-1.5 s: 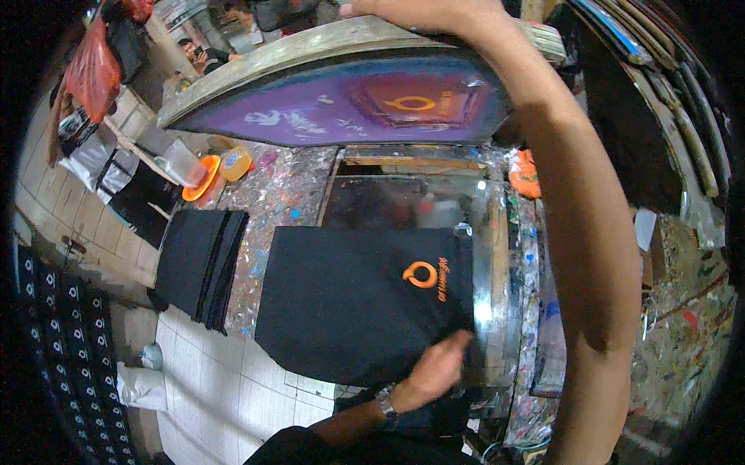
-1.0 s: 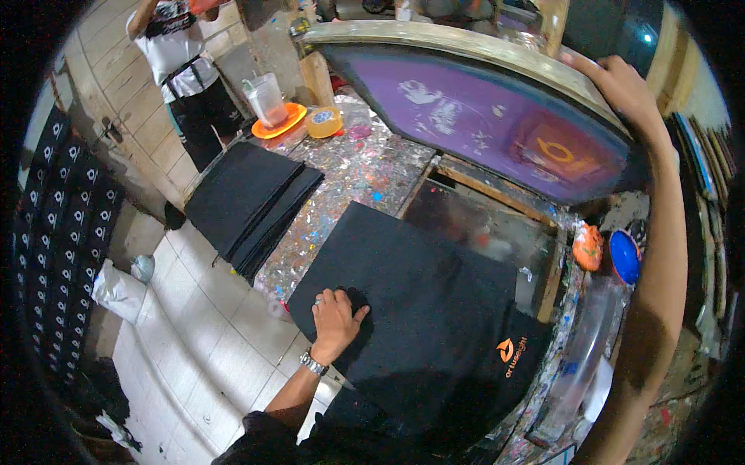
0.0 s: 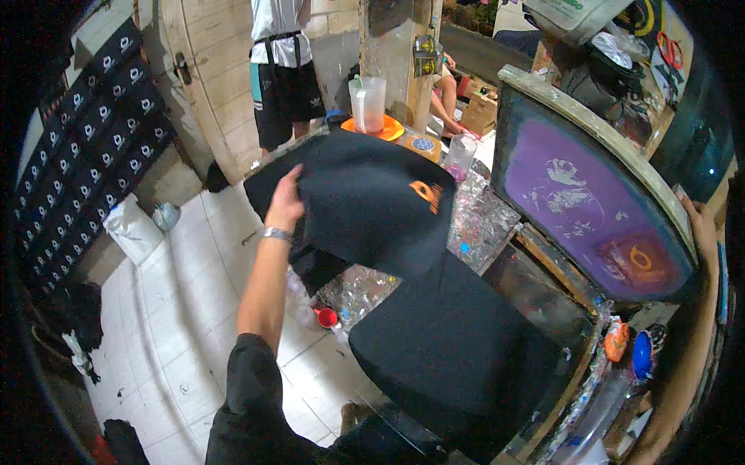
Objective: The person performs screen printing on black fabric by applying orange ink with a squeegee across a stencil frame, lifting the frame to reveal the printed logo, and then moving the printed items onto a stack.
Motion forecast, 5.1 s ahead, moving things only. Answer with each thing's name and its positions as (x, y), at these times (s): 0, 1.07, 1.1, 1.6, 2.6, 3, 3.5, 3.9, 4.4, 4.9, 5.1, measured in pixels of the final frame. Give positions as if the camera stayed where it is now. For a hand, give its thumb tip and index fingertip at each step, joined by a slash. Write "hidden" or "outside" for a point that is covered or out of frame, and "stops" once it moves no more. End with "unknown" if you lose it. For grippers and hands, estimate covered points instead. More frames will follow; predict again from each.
wooden screen printing frame with purple mesh: (594, 198) (630, 231) (629, 232) (634, 240) (518, 317) (511, 315) (506, 316) (505, 313) (501, 315) (512, 323) (533, 334)
black fabric piece with orange logo: (372, 203) (338, 203) stops
black fabric piece: (454, 349) (459, 357) (461, 358) (461, 352) (427, 397) stops
small ink-stained squeegee: hidden hidden hidden hidden (523, 371) (541, 338) (548, 344) (555, 334) (523, 364) (489, 371) (542, 327)
left hand: (307, 167)/(322, 168) (508, 398)/(529, 382) (521, 388)/(543, 377) (535, 374)/(546, 352) (460, 368)/(453, 360) (446, 371)/(443, 367) (443, 377)/(435, 373) (446, 375)/(438, 370) (444, 372)/(435, 366) (441, 369)/(437, 373) (456, 375)/(448, 381)
right hand: (684, 197)/(688, 209) (673, 199)/(678, 197) (672, 201)/(677, 201) (668, 203)/(673, 204) (519, 380)/(534, 368) (536, 350)/(544, 343) (544, 349)/(556, 352) (548, 339)/(562, 339) (533, 361)/(543, 348) (496, 377)/(507, 363) (540, 336)/(549, 332)

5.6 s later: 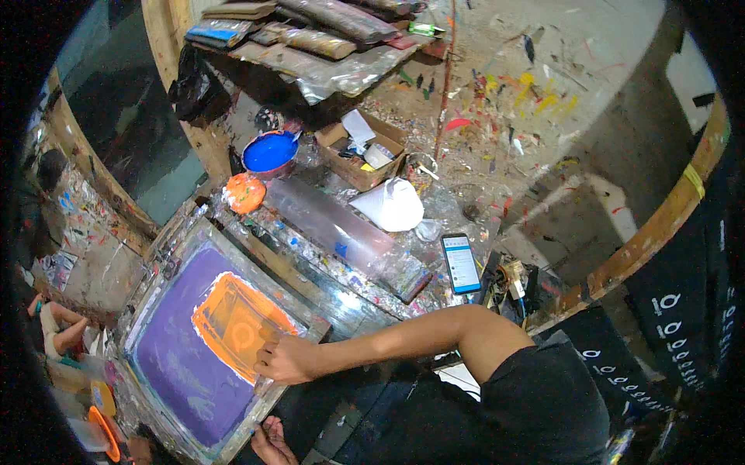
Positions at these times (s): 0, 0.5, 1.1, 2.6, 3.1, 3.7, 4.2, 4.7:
wooden screen printing frame with purple mesh: (215, 346) (154, 336) (88, 301) (207, 350) (205, 355) (196, 365) (171, 381) (78, 292)
black fabric piece: (309, 409) (309, 409) (262, 385) outside stops
small ink-stained squeegee: (272, 363) hidden hidden (259, 370) (259, 370) (259, 370) (259, 370) hidden
left hand: (253, 427)/(266, 418) (193, 421)/(182, 420) (200, 425)/(201, 416) (230, 444)/(233, 436) (252, 447)/(253, 437) (246, 426)/(254, 422) (206, 430)/(215, 426) unknown
right hand: (274, 382)/(264, 362) (141, 351)/(154, 301) (54, 215)/(86, 171) (329, 350)/(331, 320) (440, 260)/(474, 243) (331, 290)/(336, 239) (247, 357)/(234, 331) (57, 202)/(91, 168)

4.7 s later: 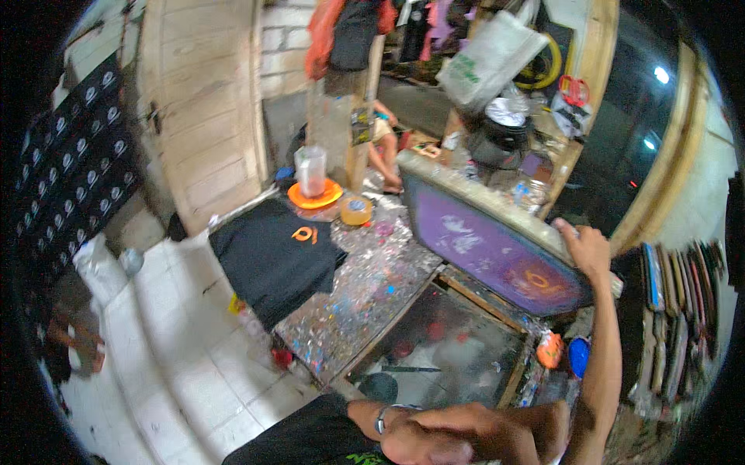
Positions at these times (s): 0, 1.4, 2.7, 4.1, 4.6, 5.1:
wooden screen printing frame with purple mesh: (495, 242) (493, 239) (509, 227) (514, 229) (504, 228) (508, 229)
left hand: (448, 449)/outside outside (367, 332)/(354, 316) (372, 329)/(359, 314) (345, 461)/(373, 452) (312, 409)/(323, 401)
right hand: (559, 224)/(575, 243) (559, 200)/(572, 206) (566, 189)/(581, 210) (571, 193)/(586, 214) (572, 192)/(589, 208) (564, 192)/(575, 196)

